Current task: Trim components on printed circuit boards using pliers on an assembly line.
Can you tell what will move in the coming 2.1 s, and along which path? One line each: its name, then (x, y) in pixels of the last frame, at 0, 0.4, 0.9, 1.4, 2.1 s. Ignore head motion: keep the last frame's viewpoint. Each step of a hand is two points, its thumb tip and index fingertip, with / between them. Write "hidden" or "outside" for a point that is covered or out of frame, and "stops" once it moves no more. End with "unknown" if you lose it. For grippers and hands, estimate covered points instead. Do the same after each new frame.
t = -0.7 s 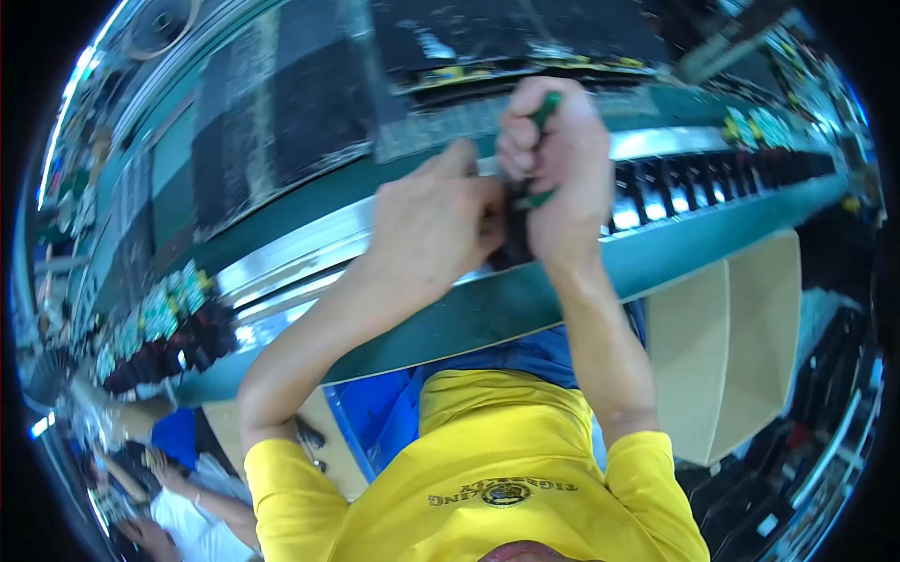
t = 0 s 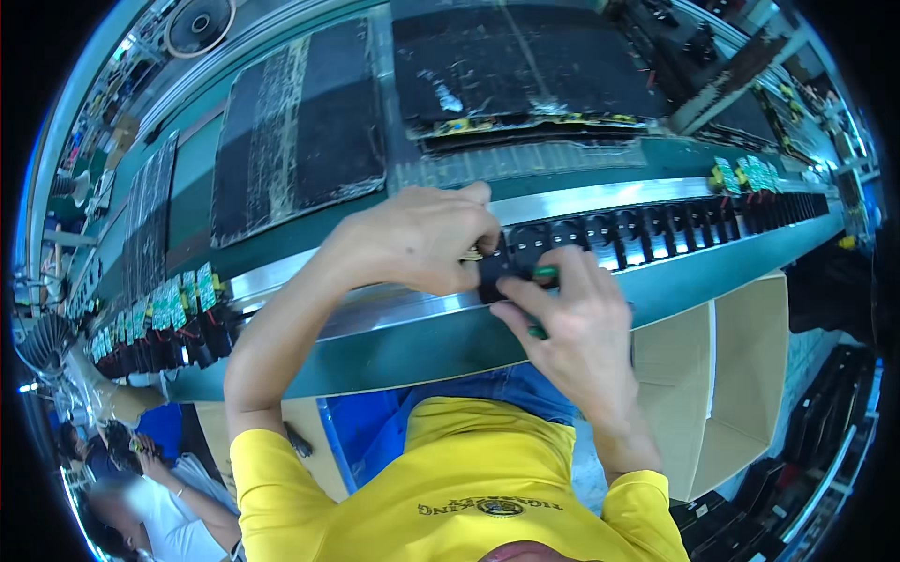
green-handled pliers: (546, 295) (536, 296) (564, 322) (581, 340) (605, 340)
black housing with green circuit board: (482, 267) (496, 218) (237, 297) (220, 317) (220, 317)
black taped cover sheet: (517, 59) (517, 59) (517, 59) (522, 36) (522, 10)
left hand: (465, 268)/(473, 244) (489, 242)/(524, 204) (255, 308)/(265, 298) (393, 77)/(376, 86) (370, 35)/(373, 39)
right hand: (510, 297)/(510, 274) (513, 302)/(514, 281) (517, 332)/(524, 303) (534, 343)/(544, 317) (561, 347)/(572, 315)

